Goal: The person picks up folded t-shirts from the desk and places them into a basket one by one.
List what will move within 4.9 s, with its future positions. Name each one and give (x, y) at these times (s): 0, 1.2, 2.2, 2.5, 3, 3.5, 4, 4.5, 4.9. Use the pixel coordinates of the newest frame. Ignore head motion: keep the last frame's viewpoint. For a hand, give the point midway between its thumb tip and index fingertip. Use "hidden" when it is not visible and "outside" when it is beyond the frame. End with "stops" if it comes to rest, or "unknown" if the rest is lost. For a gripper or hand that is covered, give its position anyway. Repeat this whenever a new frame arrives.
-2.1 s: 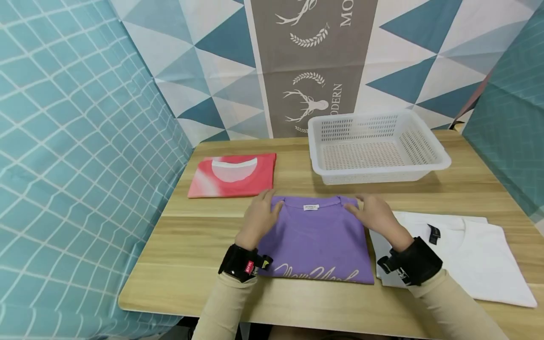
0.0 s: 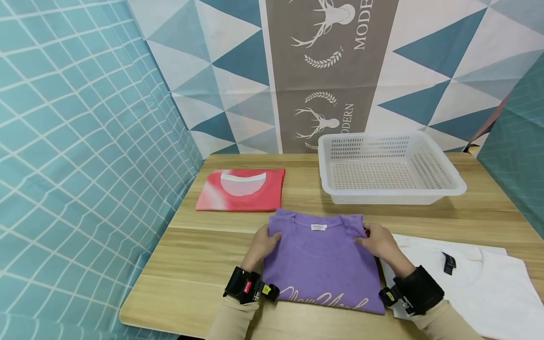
purple folded t-shirt: (322, 261) (323, 254) (324, 243) (325, 239) (329, 234) (339, 223) (351, 211) (361, 197) (368, 184)
left hand: (274, 232) (273, 229) (274, 224) (275, 222) (277, 217) (285, 209) (293, 197) (301, 184) (308, 172)
right hand: (355, 240) (358, 232) (363, 229) (364, 225) (369, 218) (382, 206) (400, 193) (411, 178) (419, 166)

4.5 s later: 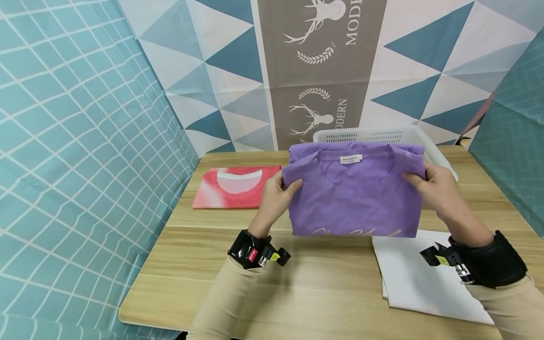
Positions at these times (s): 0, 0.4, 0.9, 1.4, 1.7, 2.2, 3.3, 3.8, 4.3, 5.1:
purple folded t-shirt: (354, 191) (361, 178) (365, 165) (369, 154) (372, 146) (376, 139) (390, 147) (388, 155) (387, 159) (381, 159)
left hand: (296, 179) (302, 167) (308, 155) (311, 146) (312, 138) (320, 131) (338, 139) (337, 153) (339, 158) (337, 160)
right hand: (403, 171) (410, 159) (415, 142) (418, 129) (421, 118) (427, 109) (441, 125) (433, 140) (431, 151) (419, 156)

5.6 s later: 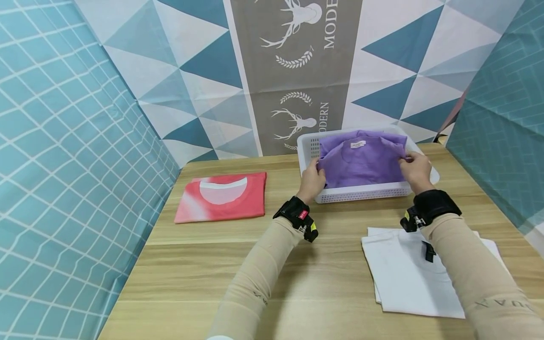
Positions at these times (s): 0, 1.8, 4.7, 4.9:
purple folded t-shirt: (361, 161) (352, 168) stops
left hand: (318, 163) (325, 181) (335, 178) (337, 180)
right hand: (400, 157) (396, 183) (365, 184) (365, 180)

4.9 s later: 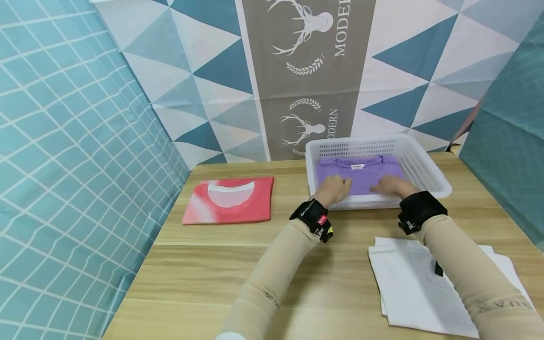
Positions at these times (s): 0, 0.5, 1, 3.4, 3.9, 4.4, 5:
white folded t-shirt: (435, 286) (435, 286) (435, 286) (434, 283) (401, 271) (393, 269) (369, 270)
left hand: (345, 187) (350, 190) (378, 214) (367, 278) (337, 270) (333, 256) (309, 258)

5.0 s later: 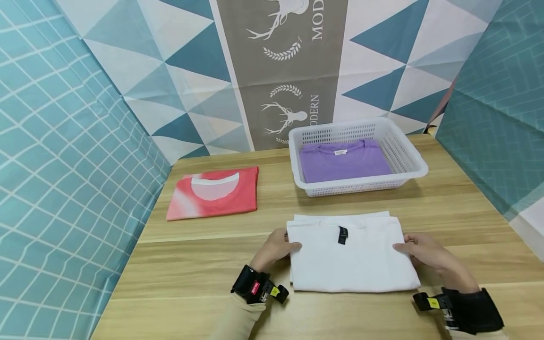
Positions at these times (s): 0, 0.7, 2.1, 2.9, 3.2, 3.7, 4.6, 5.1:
white folded t-shirt: (349, 253) (314, 260) (314, 260) (313, 254) (311, 246) (312, 238) (321, 215) (334, 201)
left hand: (295, 246) (260, 253) (265, 243) (263, 239) (260, 238) (259, 233) (264, 211) (274, 197)
right hand: (393, 249) (358, 258) (348, 244) (352, 240) (351, 236) (354, 231) (368, 206) (382, 191)

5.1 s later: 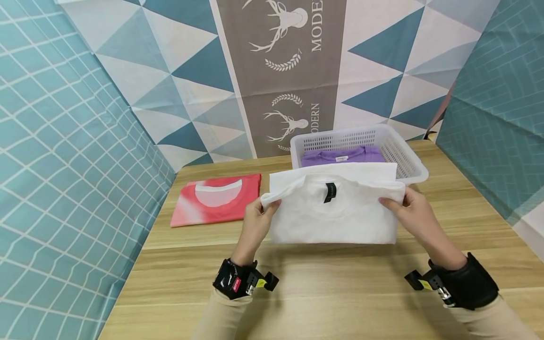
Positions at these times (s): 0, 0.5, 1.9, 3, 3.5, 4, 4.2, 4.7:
white folded t-shirt: (333, 204) (343, 190) (363, 152) (359, 157) (358, 160) (358, 162) (356, 163) (353, 165)
left hand: (276, 201) (284, 187) (309, 149) (314, 154) (314, 159) (315, 161) (316, 163) (320, 165)
right hand: (382, 195) (391, 179) (410, 133) (401, 142) (400, 147) (398, 151) (393, 155) (384, 158)

